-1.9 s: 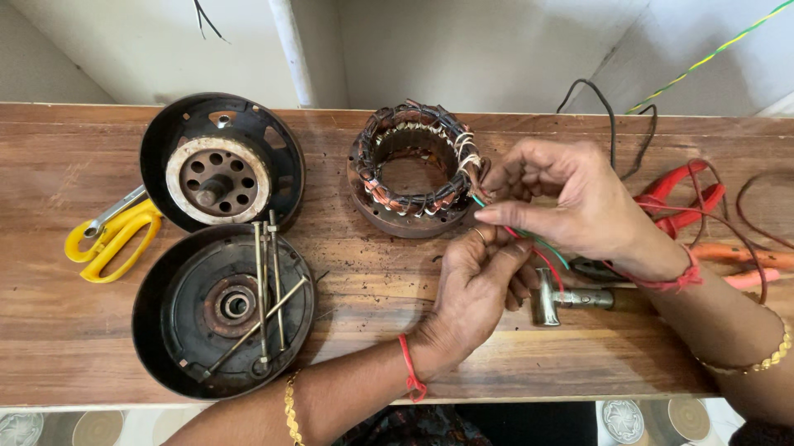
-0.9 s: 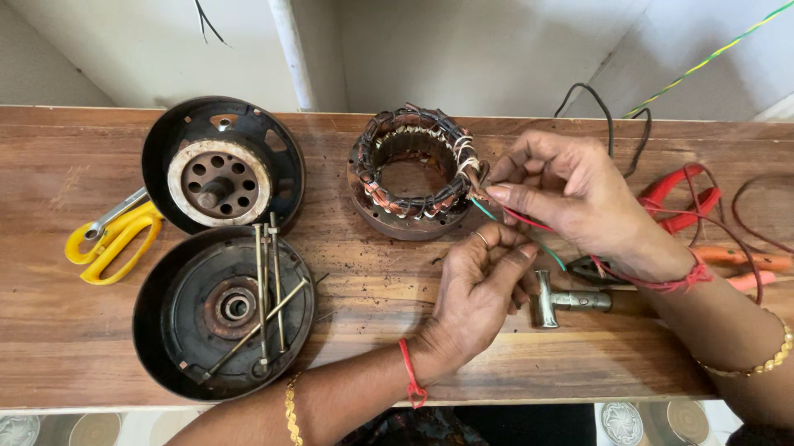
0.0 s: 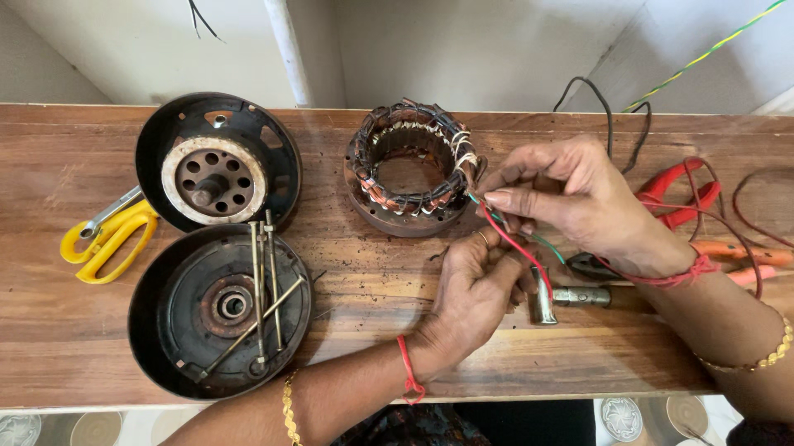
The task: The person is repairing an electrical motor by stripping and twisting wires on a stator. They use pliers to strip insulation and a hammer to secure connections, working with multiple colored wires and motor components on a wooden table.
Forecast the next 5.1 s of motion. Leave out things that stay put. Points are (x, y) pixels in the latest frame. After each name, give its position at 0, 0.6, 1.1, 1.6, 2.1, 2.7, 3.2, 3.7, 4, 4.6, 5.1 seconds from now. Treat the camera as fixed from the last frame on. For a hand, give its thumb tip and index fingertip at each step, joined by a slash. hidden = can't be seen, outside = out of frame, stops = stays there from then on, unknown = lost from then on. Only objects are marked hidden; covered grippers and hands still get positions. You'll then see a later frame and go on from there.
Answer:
long black wire: (602, 99) (598, 103) (597, 104) (597, 116) (581, 217) (649, 126) (652, 135) (628, 115) (603, 118) (662, 116) (638, 185)
short red lead wire: (519, 248) (515, 245) (496, 261) (503, 258) (519, 249) (556, 273) stops
short green lead wire: (526, 233) (544, 239) stops
dark sandpaper strip: hidden hidden (516, 295) (512, 299) (526, 325) (491, 280) stops
left hand: (526, 249)/(536, 252) (513, 224)/(519, 238) (484, 224)/(504, 253) (487, 227)/(507, 253) (540, 258)/(528, 301) (590, 216)/(598, 149) (595, 245)/(591, 234) (666, 266)/(617, 249) (636, 280)/(631, 267) (666, 329)/(642, 301) (519, 398)/(521, 375)
right hand: (497, 201)/(484, 191) (511, 203)/(496, 181) (504, 208)/(491, 192) (492, 210)/(489, 192) (584, 154)/(593, 139) outside/(777, 44) outside outside/(766, 44) (746, 14)/(703, 62) outside outside/(764, 36)

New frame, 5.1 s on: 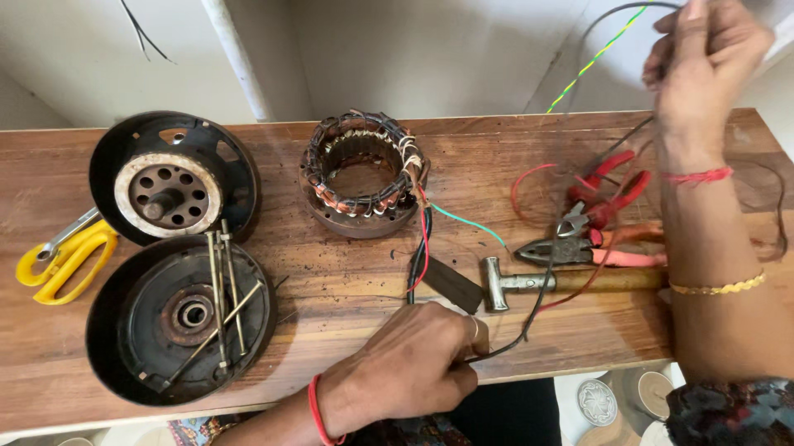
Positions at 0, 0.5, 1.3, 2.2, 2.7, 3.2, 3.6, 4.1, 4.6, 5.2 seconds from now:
long black wire: (571, 173) (482, 141) (536, 138) (516, 141) (508, 122) (491, 84) (492, 109) (326, 53) (360, 39) (379, 30)
left hand: (472, 374)/(475, 354) (583, 297)/(538, 255) (497, 312)/(514, 311) (442, 238)/(465, 224) (436, 223)/(458, 217) (440, 215)/(463, 215) (434, 213)/(448, 208) (295, 195)/(294, 171) (289, 169)/(299, 146) (321, 124)/(319, 101)
right hand: (697, 2)/(672, 38) (594, 50)/(569, 85) (673, 17)/(643, 53) (568, 124)/(561, 127) (673, 115)/(618, 65) (494, 227)/(465, 163) (491, 175)/(482, 174) (698, 53)/(674, 70) (479, 132)/(493, 125) (531, 62)/(539, 51)

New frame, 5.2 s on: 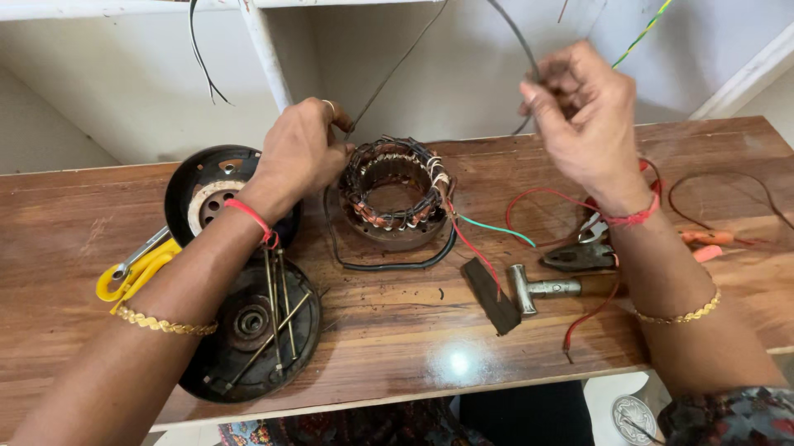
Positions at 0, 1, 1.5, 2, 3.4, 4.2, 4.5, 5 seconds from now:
long black wire: (397, 66) (426, 80) (455, 82) (327, 82) (267, 81) (346, 86) (435, 125) (449, 136)
left hand: (346, 148)/(344, 128) (474, 176)/(468, 133) (532, 136)/(517, 157) (364, 137)/(378, 140) (267, 138)/(274, 123) (304, 157)/(322, 133) (362, 190)/(401, 151) (416, 304)/(459, 265)
right hand: (532, 84)/(539, 74) (591, 56)/(598, 67) (548, 114)/(530, 77) (483, 193)/(464, 188) (465, 204)/(461, 192) (460, 171)/(459, 130) (472, 162)/(498, 75) (521, 159)/(503, 123)

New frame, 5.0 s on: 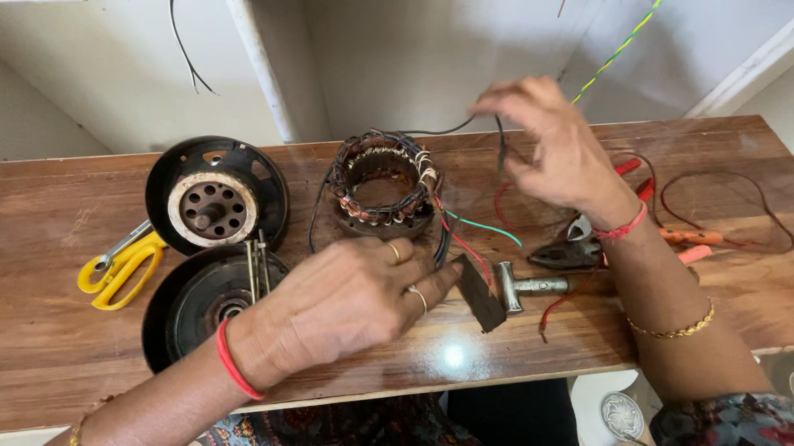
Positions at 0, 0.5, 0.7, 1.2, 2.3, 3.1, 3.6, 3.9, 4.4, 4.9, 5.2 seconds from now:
long black wire: (440, 131) (461, 196) (466, 185) (471, 189) (425, 119) (433, 111) (422, 127) (426, 126) (420, 113) (410, 142) (412, 355)
left hand: (404, 301)/(448, 261) (319, 239)/(337, 212) (336, 311)/(357, 277) (291, 352)/(281, 357) (325, 210)/(320, 164) (334, 148)/(338, 143) (334, 135)/(356, 126) (350, 123)/(347, 114) (368, 171)/(351, 158) (341, 180)/(340, 194) (357, 296)/(356, 301)
right hand: (514, 156)/(495, 119) (501, 239)/(487, 230) (520, 251)/(507, 242) (501, 235)/(491, 221) (469, 140)/(468, 133) (481, 132)/(482, 105) (460, 163)/(456, 148) (464, 156)/(460, 145) (478, 160)/(475, 137) (523, 248)/(504, 238) (522, 268)/(517, 246)

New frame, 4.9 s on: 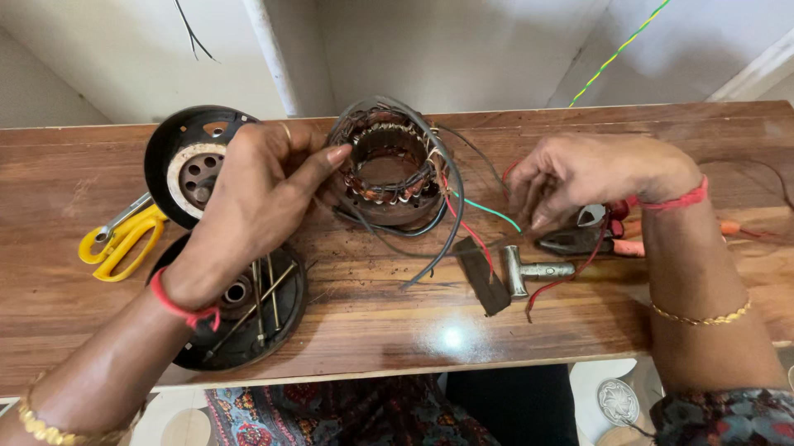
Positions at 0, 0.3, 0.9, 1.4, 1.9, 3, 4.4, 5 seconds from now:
long black wire: (416, 118) (412, 339) (300, 203) (411, 56) (402, 99) (391, 236) (395, 237) (401, 227)
left hand: (341, 156)/(340, 172) (356, 278)/(356, 284) (146, 133)/(142, 136) (337, 69)/(331, 68) (324, 114)/(338, 83) (342, 186)/(332, 149) (326, 154)/(334, 147) (359, 114)/(345, 136)
right hand: (531, 233)/(511, 222) (529, 253)/(524, 230) (474, 239)/(465, 219) (459, 144)/(458, 82) (456, 135)/(447, 117) (464, 163)/(466, 148) (467, 199)/(477, 178) (446, 132)/(432, 141)

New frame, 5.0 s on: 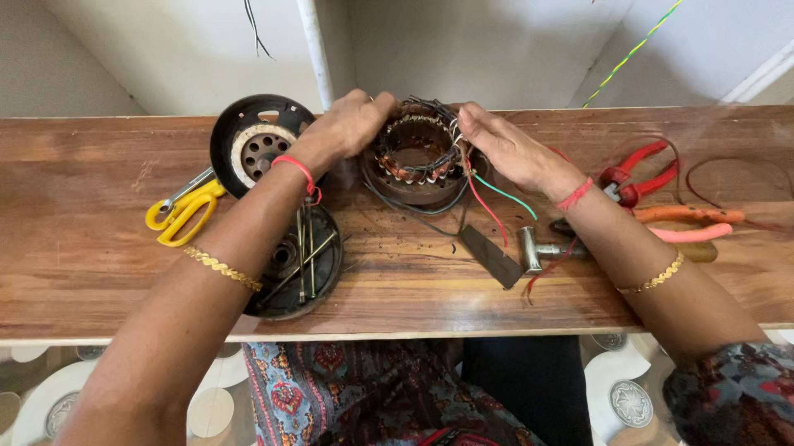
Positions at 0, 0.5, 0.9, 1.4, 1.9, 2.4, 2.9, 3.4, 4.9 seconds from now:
dark sandpaper strip: (490, 256) (490, 256) (490, 256) (490, 256) (490, 256) (490, 256) (490, 256) (466, 248) (477, 149)
black motor end cover holding long bolts: (283, 261) (283, 261) (283, 261) (269, 254) (276, 259) (271, 254) (271, 259) (276, 260) (358, 237)
left hand: (384, 103)/(369, 124) (389, 154)/(341, 108) (328, 270)/(327, 218) (240, 260)/(178, 243) (241, 266)/(223, 242) (239, 262)/(221, 238) (231, 265)/(214, 238) (226, 269)/(207, 243) (304, 225)/(301, 197)
right hand: (461, 117)/(448, 129) (469, 118)/(451, 134) (471, 110)/(464, 131) (480, 107)/(464, 110) (459, 97)/(480, 70) (413, 139)/(442, 105) (472, 250)/(487, 229) (471, 266)/(474, 247) (485, 139)/(475, 126)

